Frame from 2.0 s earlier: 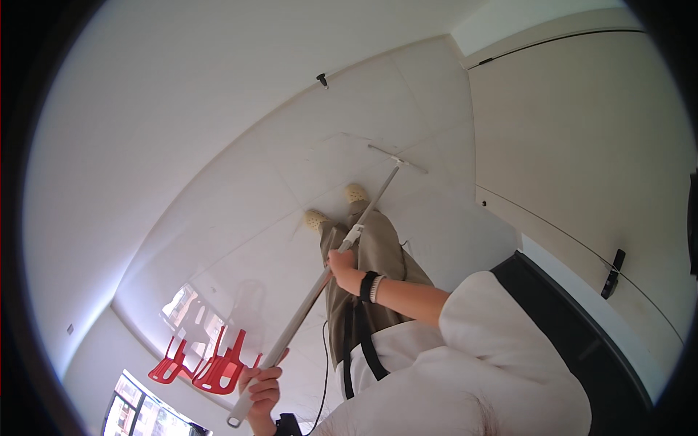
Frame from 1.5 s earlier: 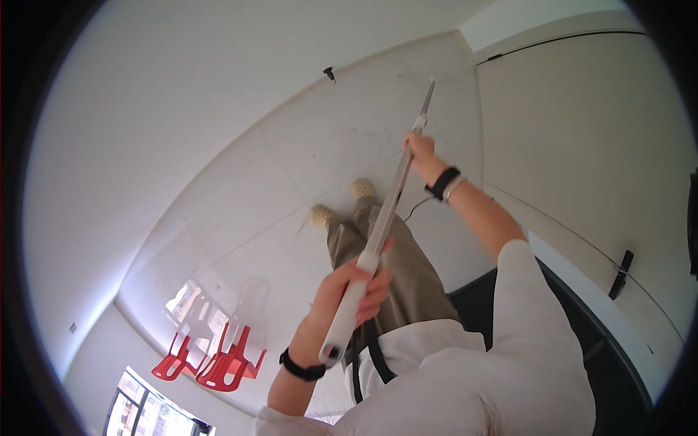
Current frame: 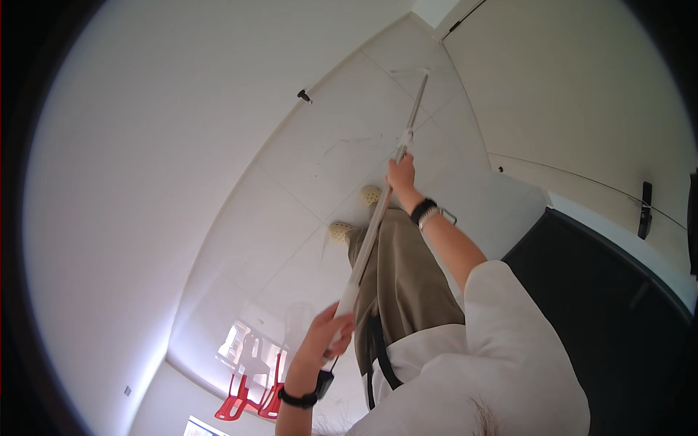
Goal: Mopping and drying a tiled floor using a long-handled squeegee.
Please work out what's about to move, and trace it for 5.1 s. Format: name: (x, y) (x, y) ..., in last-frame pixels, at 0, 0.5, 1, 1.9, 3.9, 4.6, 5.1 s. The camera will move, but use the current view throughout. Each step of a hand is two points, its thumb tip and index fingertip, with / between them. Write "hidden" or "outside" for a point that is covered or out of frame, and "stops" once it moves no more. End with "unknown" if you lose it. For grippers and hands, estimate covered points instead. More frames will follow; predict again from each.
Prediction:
long-handled floor squeegee: (406, 140) (415, 137) (409, 233) (391, 231) (434, 189) (334, 292) (368, 225)
left hand: (348, 318)/(355, 305) (390, 296)/(388, 293) (336, 371)/(332, 357) (299, 360)/(295, 340) (383, 297)/(378, 275) (275, 395)/(268, 384) (319, 346)/(311, 335)
right hand: (389, 162)/(399, 156) (403, 156)/(411, 157) (383, 244)/(390, 243) (364, 251)/(365, 252) (440, 185)/(438, 190) (332, 290)/(333, 295) (379, 217)/(379, 225)

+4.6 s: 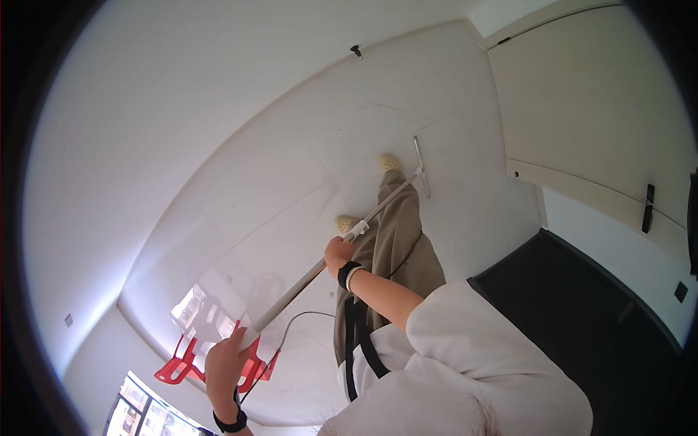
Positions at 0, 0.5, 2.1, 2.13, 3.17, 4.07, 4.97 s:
long-handled floor squeegee: (357, 230) (421, 157) (369, 166) (367, 173) (381, 145) (346, 190) (437, 86)
left hand: (250, 348)/(244, 330) (337, 281)/(329, 264) (351, 298)/(337, 290) (349, 302)/(336, 293) (355, 262)/(346, 261) (317, 353)/(305, 341) (404, 178)/(393, 180)
right hand: (343, 237)/(340, 245) (415, 169)/(412, 179) (379, 174)/(379, 180) (376, 177)/(377, 184) (386, 145)/(390, 149) (335, 230)/(340, 227) (416, 117)/(416, 122)

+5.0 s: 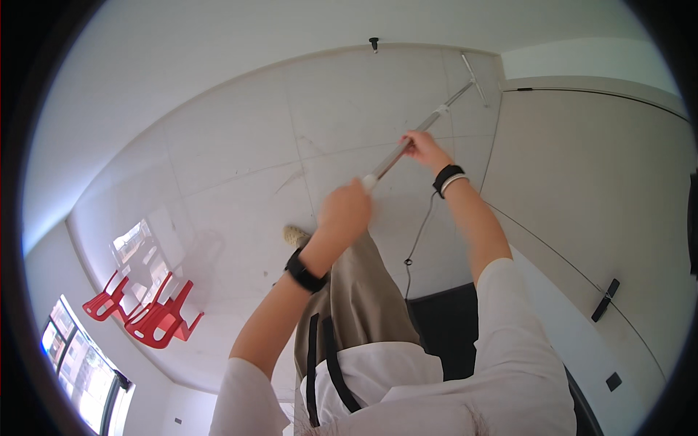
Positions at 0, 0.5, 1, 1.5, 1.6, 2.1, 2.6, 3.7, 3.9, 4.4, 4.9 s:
long-handled floor squeegee: (441, 111) (308, 172) (304, 180) (297, 173) (298, 191) (290, 187) (294, 243) (287, 256) (270, 283) (330, 250) (305, 288)
left hand: (365, 196)/(354, 194) (240, 323)/(230, 321) (320, 354)/(315, 353) (345, 337)/(347, 330) (340, 357)/(342, 351) (319, 360)/(323, 350) (310, 400)/(309, 384) (272, 388)/(272, 373) (256, 406)/(258, 393) (288, 355)/(292, 334) (232, 380)/(234, 365)
right hand: (405, 131)/(403, 136) (267, 233)/(268, 238) (313, 240)/(318, 246) (326, 200)/(334, 206) (327, 222)/(335, 227) (317, 215)/(327, 221) (309, 277)/(320, 274) (291, 277)/(295, 286) (276, 302)/(282, 307) (332, 251)/(333, 258) (271, 304)/(270, 307)

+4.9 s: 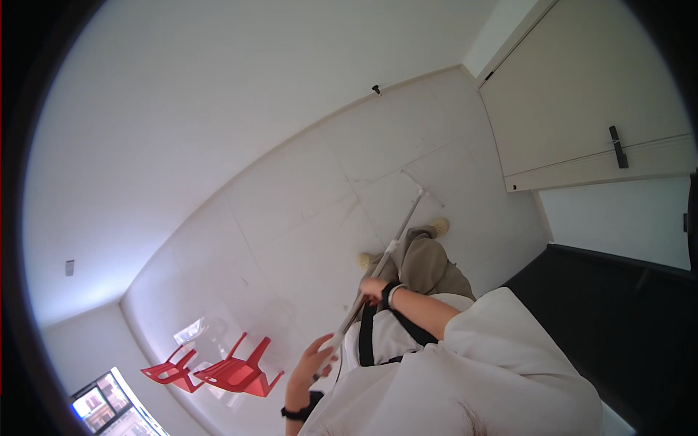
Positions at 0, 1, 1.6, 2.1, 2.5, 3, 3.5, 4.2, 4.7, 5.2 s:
long-handled floor squeegee: (392, 246) (459, 150) (450, 211) (489, 144) (492, 154) (396, 241) (435, 229) (446, 228) (483, 246) (550, 281)
beige door with black handle: (583, 104) (583, 104) (583, 104) (583, 104) (583, 104) (583, 104) (583, 104) (604, 96) (620, 96) (630, 109)
left hand: (332, 349)/(333, 337) (450, 227)/(442, 218) (457, 332)/(440, 321) (495, 221)/(482, 214) (494, 227)/(486, 219) (326, 353)/(327, 341) (348, 328)/(346, 309) (385, 341)/(373, 322) (442, 393)/(424, 370) (537, 404)/(519, 388)
right hand: (361, 292)/(361, 295) (433, 186)/(432, 192) (419, 264)/(420, 270) (462, 177)/(463, 185) (469, 181)/(467, 189) (356, 277)/(359, 286) (563, 174)/(561, 176) (653, 184)/(648, 180) (652, 189)/(646, 186) (627, 183)/(625, 177)

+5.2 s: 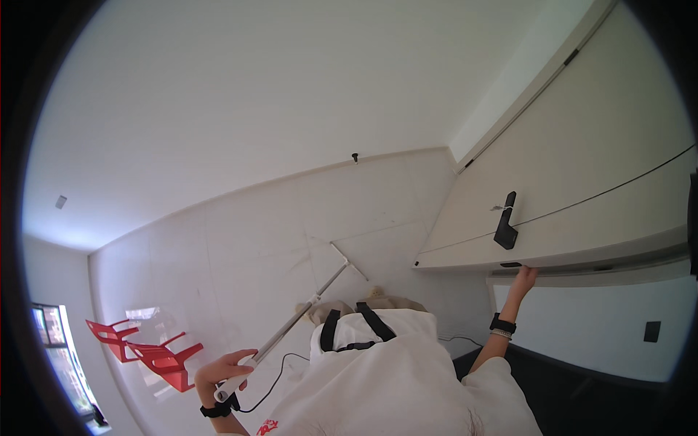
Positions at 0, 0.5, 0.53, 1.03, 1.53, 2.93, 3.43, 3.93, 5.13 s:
long-handled floor squeegee: (314, 299) (343, 352) (343, 356) (337, 367) (317, 342) (328, 318) (323, 321) (295, 289) (314, 302)
beige door with black handle: (556, 180) (554, 205) (557, 205) (530, 170) (376, 286) (376, 286) (376, 286) (376, 286) (581, 202)
left hand: (251, 372)/(256, 357) (304, 435)/(301, 417) outside/(304, 421) outside/(304, 426) (298, 410)/(300, 411) (326, 371)/(331, 357) (332, 338)/(334, 340) (319, 322)/(317, 324) (341, 347)/(340, 349)
right hand: (526, 265)/(528, 259) (496, 268)/(511, 249) (494, 269)/(511, 249) (452, 255)/(455, 232) outside (324, 401)/(322, 407) (342, 369)/(343, 372) (470, 293)/(483, 285) (497, 189)/(510, 179)

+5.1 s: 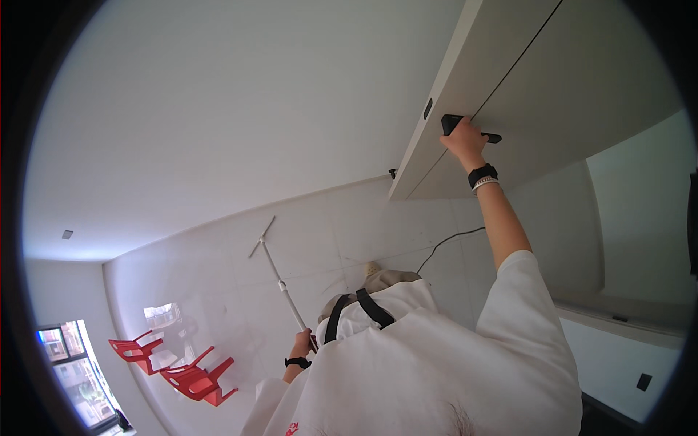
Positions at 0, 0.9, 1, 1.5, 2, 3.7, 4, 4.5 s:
long-handled floor squeegee: (282, 286) (282, 282) (279, 284) (223, 281) (218, 311) (284, 302) (243, 289) (187, 285)
beige door with black handle: (523, 109) (512, 91) (512, 90) (483, 131) stops
left hand: (312, 331)/(313, 334) (311, 330)/(311, 335) (304, 329)/(306, 333) (254, 306)/(256, 310) (240, 318)/(245, 321) (331, 332)/(332, 333) (282, 329)/(283, 329) (212, 308)/(212, 310)
right hand: (450, 139)/(465, 126) (445, 122)/(462, 111) (443, 120)/(461, 109) (439, 124)/(459, 111) (252, 321)/(259, 331) (327, 370)/(334, 374) (272, 364)/(279, 366) (201, 332)/(205, 339)

